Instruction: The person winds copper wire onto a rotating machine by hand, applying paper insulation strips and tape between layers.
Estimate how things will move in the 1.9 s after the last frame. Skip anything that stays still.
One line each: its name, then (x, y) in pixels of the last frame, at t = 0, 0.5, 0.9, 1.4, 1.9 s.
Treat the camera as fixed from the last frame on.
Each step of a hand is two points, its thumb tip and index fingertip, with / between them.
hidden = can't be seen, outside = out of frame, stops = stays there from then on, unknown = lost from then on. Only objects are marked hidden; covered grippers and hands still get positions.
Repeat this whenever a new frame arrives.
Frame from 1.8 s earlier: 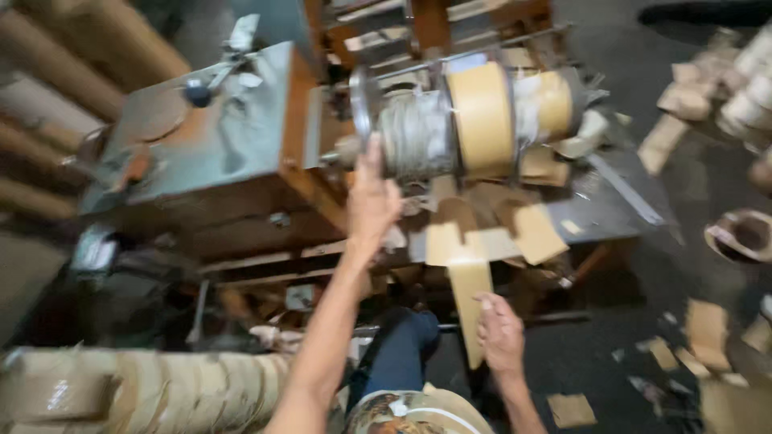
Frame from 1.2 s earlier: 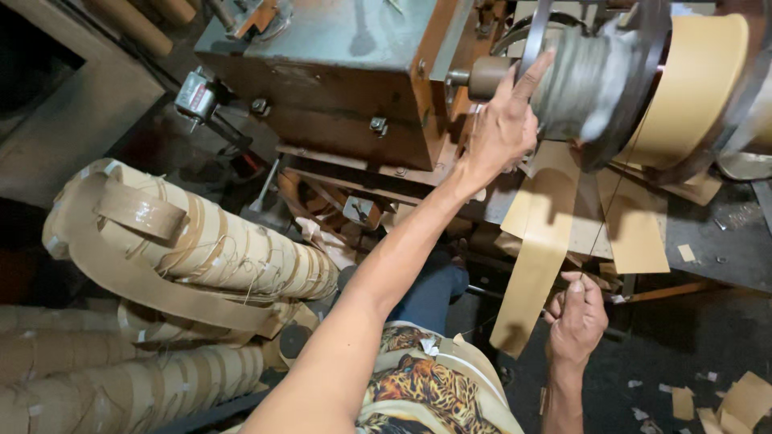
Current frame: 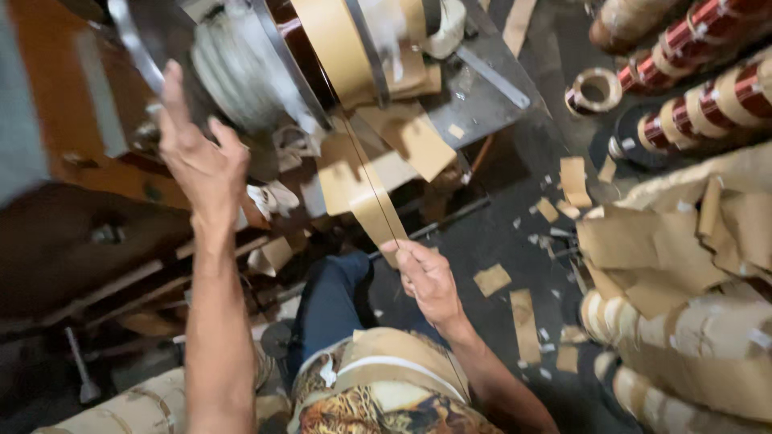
long tan paper insulation strip: (373, 205) (373, 205) (373, 205) (369, 228) (380, 241)
flanged winding spool with handwheel: (296, 54) (286, 69) (286, 68) stops
thin copper wire strand: (375, 193) (371, 187) (377, 188) (386, 191) (393, 191)
left hand: (211, 124)/(167, 67) (202, 136)/(163, 74) (244, 164)/(211, 127) (361, 250)/(359, 247) (376, 223)/(376, 210)
right hand: (400, 255)/(384, 250) (402, 245)/(399, 247) (379, 234)/(395, 215) (381, 243)/(378, 243) (414, 299)/(410, 287)

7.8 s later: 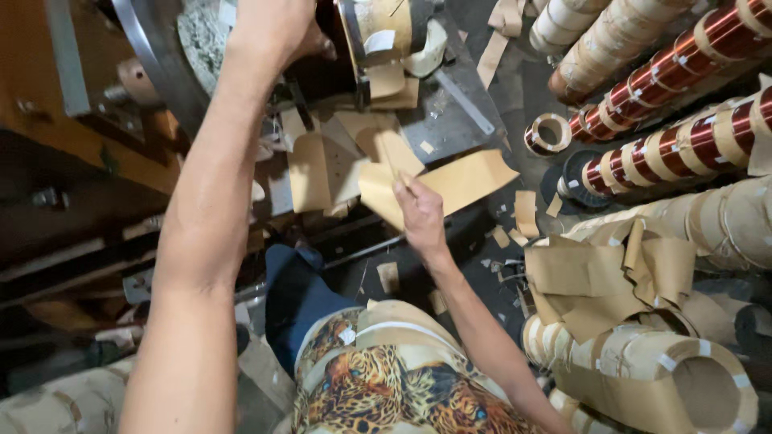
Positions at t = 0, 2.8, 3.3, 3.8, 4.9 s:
long tan paper insulation strip: (416, 193) (386, 163) (371, 146) (356, 128) (365, 116)
flanged winding spool with handwheel: (289, 42) (253, 81) (256, 62) (258, 42) (282, 43)
thin copper wire strand: (390, 163) (390, 128) (390, 133) (383, 133) (400, 135)
left hand: (332, 48)/(317, 10) (323, 51)/(322, 59) unknown
right hand: (396, 193)/(395, 182) (416, 174)/(398, 152) (398, 162)/(392, 146) (390, 169)/(395, 181) (401, 159)/(407, 168)

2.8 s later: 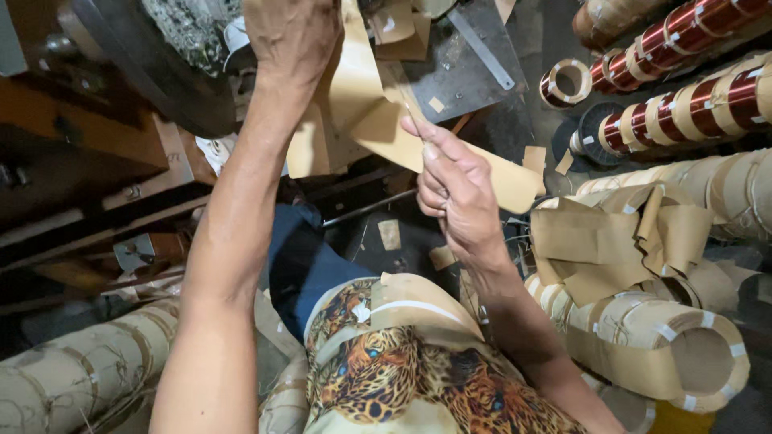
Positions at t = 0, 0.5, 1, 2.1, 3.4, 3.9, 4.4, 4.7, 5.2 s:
long tan paper insulation strip: (392, 130) (375, 113) (357, 94) (369, 77) (350, 78) (339, 42) (369, 29) (366, 29) outside
flanged winding spool with handwheel: (235, 30) (236, 6) outside outside (246, 34) (246, 34) (258, 38) (264, 41) (263, 11)
thin copper wire strand: (399, 94) (398, 98) (390, 96) (409, 98) (396, 92) (400, 102) (402, 111) (404, 116) (398, 110)
right hand: (429, 151)/(408, 122) (407, 133)/(400, 112) (397, 139)/(402, 153) (410, 127)/(416, 137) (392, 107)/(392, 115) (382, 63)/(385, 74) (403, 64)/(398, 47) (438, 250)/(433, 229) (424, 207)/(420, 188)

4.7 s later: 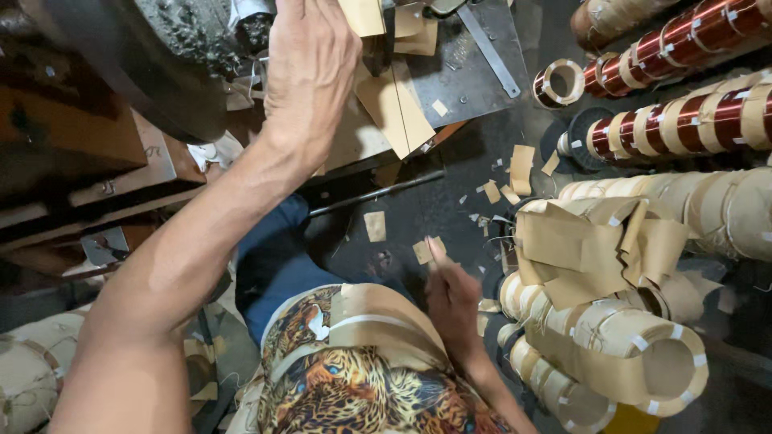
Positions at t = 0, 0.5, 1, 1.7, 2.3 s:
long tan paper insulation strip: (363, 16) outside outside outside outside
flanged winding spool with handwheel: (241, 30) outside outside outside outside
thin copper wire strand: (402, 115) (396, 110) (398, 140) (407, 144) (410, 114)
left hand: (312, 23)/(294, 26) (303, 12)/outside (306, 28)/outside (315, 65)/outside (388, 264)/(386, 255)
right hand: (432, 261)/(428, 239) (419, 217)/(416, 196) (423, 249)/(411, 261) (428, 229)/(418, 246) (435, 206)/(425, 218)

